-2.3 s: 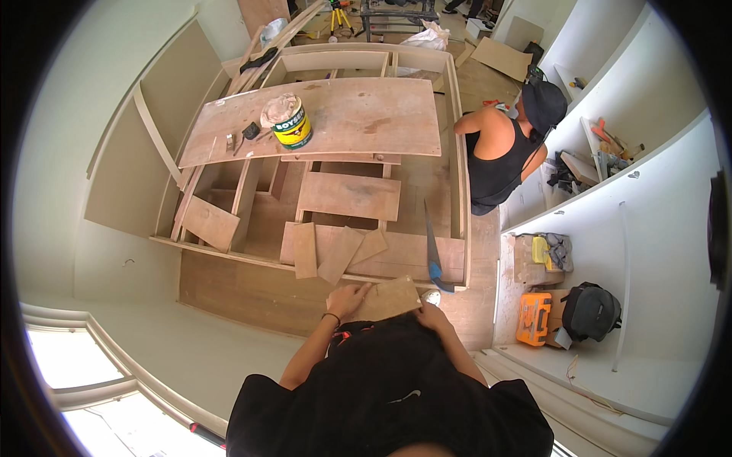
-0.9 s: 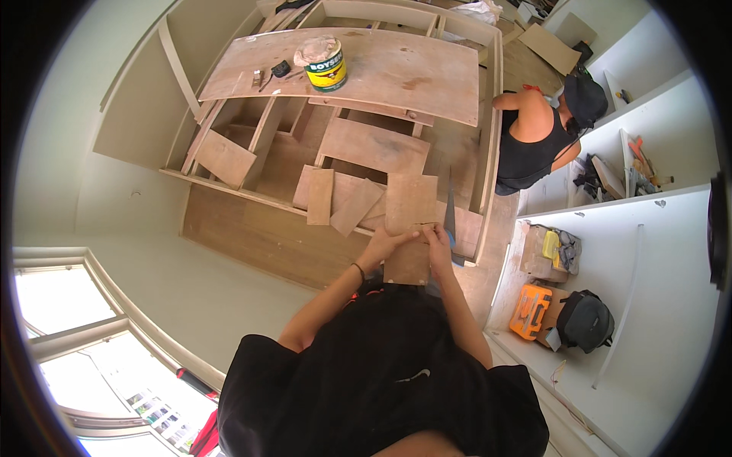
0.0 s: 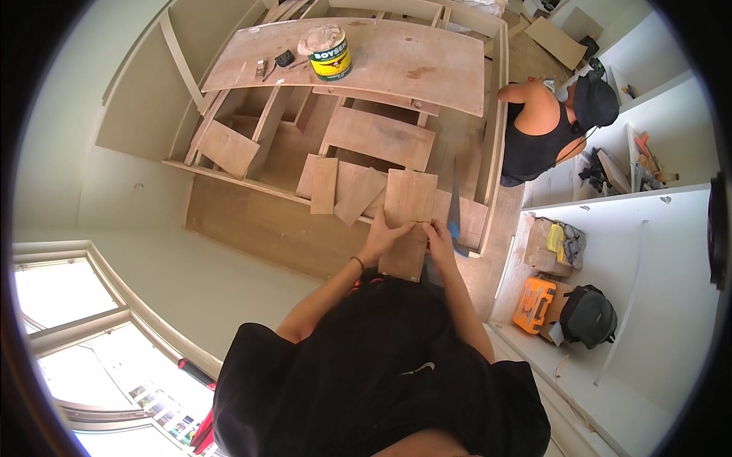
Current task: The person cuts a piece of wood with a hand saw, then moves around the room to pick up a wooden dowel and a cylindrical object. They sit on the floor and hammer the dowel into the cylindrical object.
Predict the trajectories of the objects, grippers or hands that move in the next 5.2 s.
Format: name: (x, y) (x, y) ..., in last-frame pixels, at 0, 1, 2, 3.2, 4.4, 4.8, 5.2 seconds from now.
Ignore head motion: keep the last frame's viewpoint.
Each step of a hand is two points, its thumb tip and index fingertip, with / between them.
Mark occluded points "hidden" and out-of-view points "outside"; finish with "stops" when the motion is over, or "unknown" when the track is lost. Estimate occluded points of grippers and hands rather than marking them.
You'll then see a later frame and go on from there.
wide plywood piece with saw cuts: (407, 223) (408, 226) (436, 247) (469, 252) (473, 256) (470, 257) (463, 252)
hand saw with blue handle: (454, 215) (454, 215) (468, 216) (475, 303) (475, 273) stops
left hand: (412, 222)/(395, 206) (399, 208)/(393, 214) (437, 216)/(422, 222) (474, 228)/(469, 225) (484, 245)/(481, 242) (473, 231)/(464, 233) (470, 227)/(461, 228)
right hand: (423, 224)/(418, 222) (430, 230)/(417, 232) (477, 252)/(478, 248) (455, 312)/(453, 316) (464, 280)/(457, 287) stops

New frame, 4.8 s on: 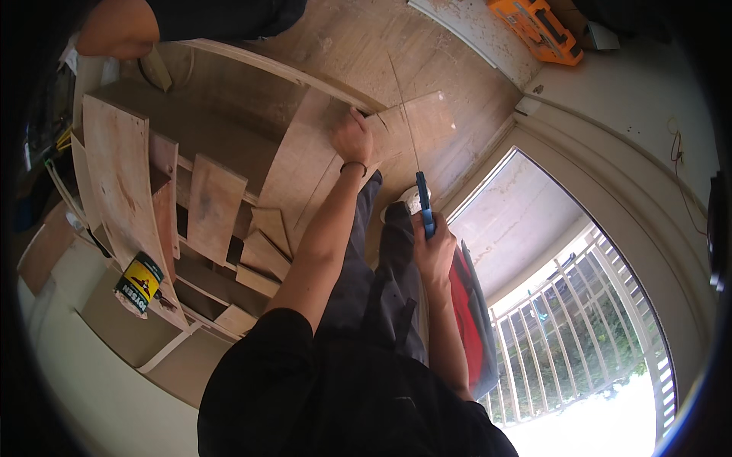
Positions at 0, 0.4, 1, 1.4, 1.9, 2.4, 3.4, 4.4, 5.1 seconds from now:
wide plywood piece with saw cuts: (400, 128) (386, 140) (397, 141) (398, 144) (398, 144) (396, 142) (403, 137) (402, 138) (402, 144)
hand saw with blue handle: (417, 167) (422, 167) (423, 166) (423, 172) (430, 174) (430, 170) (412, 189) (410, 214) (411, 158)
left hand: (355, 111)/(355, 124) (346, 118)/(344, 130) (381, 102)/(373, 102) (386, 101)/(384, 100) (396, 101)/(388, 106) (410, 110)/(402, 109) (394, 102)/(387, 106) (400, 102)/(385, 116) (388, 102)/(382, 117)
right hand: (419, 214)/(427, 221) (424, 216)/(431, 220) (421, 215)/(428, 222) (415, 220)/(421, 227) (412, 222)/(414, 231) (409, 215)/(411, 223) (405, 243)/(410, 248) (399, 275)/(409, 275) (399, 213)/(406, 225)

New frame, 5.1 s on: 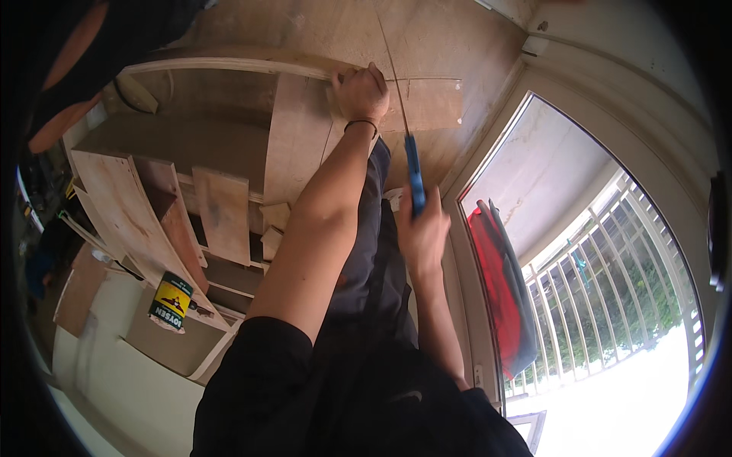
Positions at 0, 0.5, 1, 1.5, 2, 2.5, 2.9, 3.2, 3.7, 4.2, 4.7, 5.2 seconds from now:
hand saw with blue handle: (406, 123) (397, 66) (417, 166) (418, 203) (399, 102) (393, 55) (423, 206) (396, 54) (407, 110) (417, 207) (408, 116) (399, 63)
right hand: (405, 186)/(417, 198) (396, 112)/(404, 129) (414, 217)/(420, 226) (413, 272)/(419, 278) (396, 155)/(405, 169) (392, 91)/(400, 110) (418, 267)/(424, 272) (392, 97)/(401, 113) (405, 165)/(412, 176) (411, 266)/(416, 274) (399, 173)/(406, 184) (395, 97)/(402, 112)

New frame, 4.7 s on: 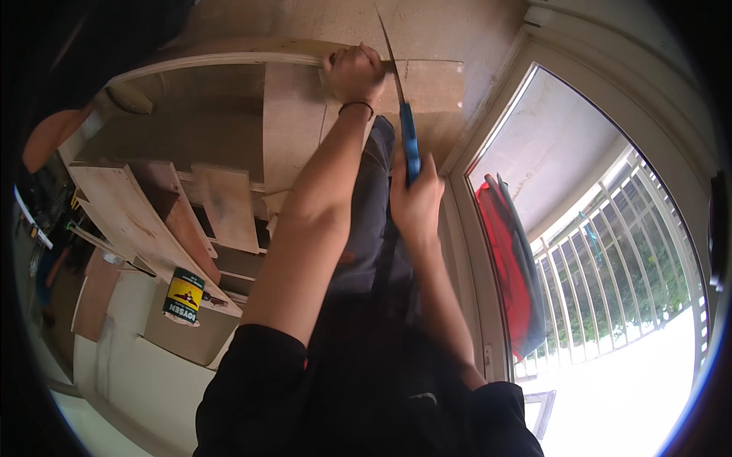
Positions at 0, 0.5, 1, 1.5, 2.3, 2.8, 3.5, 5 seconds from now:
wide plywood piece with saw cuts: (396, 87) (397, 86) (397, 87) (398, 88) (397, 89) (398, 89) (404, 138) (400, 94)
hand saw with blue handle: (404, 101) (391, 45) (401, 99) (419, 181) (397, 70) (416, 172) (385, 101) (397, 59)
left hand: (366, 47)/(366, 62) (366, 47)/(364, 62) (369, 46)/(367, 63) (369, 47)/(367, 62) (370, 48)/(368, 63) (370, 48)/(367, 62) (360, 100)/(363, 110) (373, 49)/(368, 61)
right hand: (398, 162)/(406, 173) (389, 81)/(398, 96) (401, 154)/(410, 163) (415, 241)/(419, 249) (396, 125)/(404, 138) (412, 219)/(417, 230) (371, 174)/(391, 161) (392, 108)/(401, 118)

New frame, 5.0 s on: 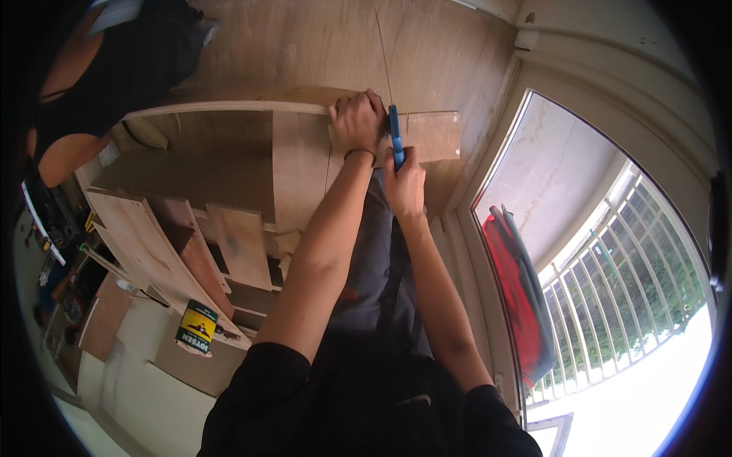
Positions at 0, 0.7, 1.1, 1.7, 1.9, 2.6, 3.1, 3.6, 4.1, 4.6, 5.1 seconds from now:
hand saw with blue handle: (392, 103) (393, 100) (420, 225) (425, 224) (396, 107) (401, 116) (408, 159) (423, 215) (401, 169) (431, 168) (429, 173)
left hand: (370, 94)/(367, 106) (371, 94)/(369, 107) (373, 92)/(372, 106) (375, 93)/(373, 107) (374, 93)/(372, 105) (376, 95)/(373, 104) (375, 96)/(372, 105) (377, 95)/(374, 104) (372, 95)/(369, 99) (358, 103)/(351, 94) (349, 131)/(348, 137)
right hand: (390, 151)/(399, 160) (395, 137)/(404, 153) (425, 286)/(431, 295) (426, 269)/(430, 277) (396, 153)/(405, 166) (401, 150)/(407, 161) (410, 206)/(415, 217) (422, 268)/(426, 279) (402, 207)/(412, 208) (437, 230)/(444, 235) (443, 238)/(450, 236)

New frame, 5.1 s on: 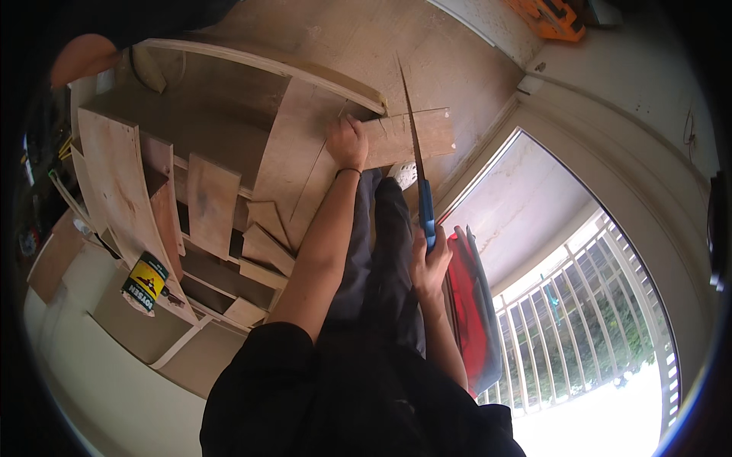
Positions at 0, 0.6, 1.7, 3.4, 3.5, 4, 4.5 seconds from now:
wide plywood piece with saw cuts: (392, 138) (278, 252) (301, 369) (373, 303) (366, 302) (319, 347) (310, 386)
hand saw with blue handle: (420, 169) (325, 133) (311, 152) (311, 152) (311, 152) hidden hidden
narrow plywood offcut: (267, 248) (267, 248) (267, 248) (283, 208) (275, 216) (290, 343) (197, 403)
left hand: (351, 118)/(348, 123) (230, 238)/(236, 244) (267, 368)/(276, 372) (380, 323)/(394, 307) (375, 322)/(390, 308) (326, 360)/(340, 352) (319, 398)/(332, 388)
right hand: (419, 230)/(424, 232) (367, 180)/(375, 163) (295, 361)/(308, 345) (294, 223)/(300, 206) (283, 229)/(277, 210) (296, 350)/(277, 343) (257, 422)/(234, 425)

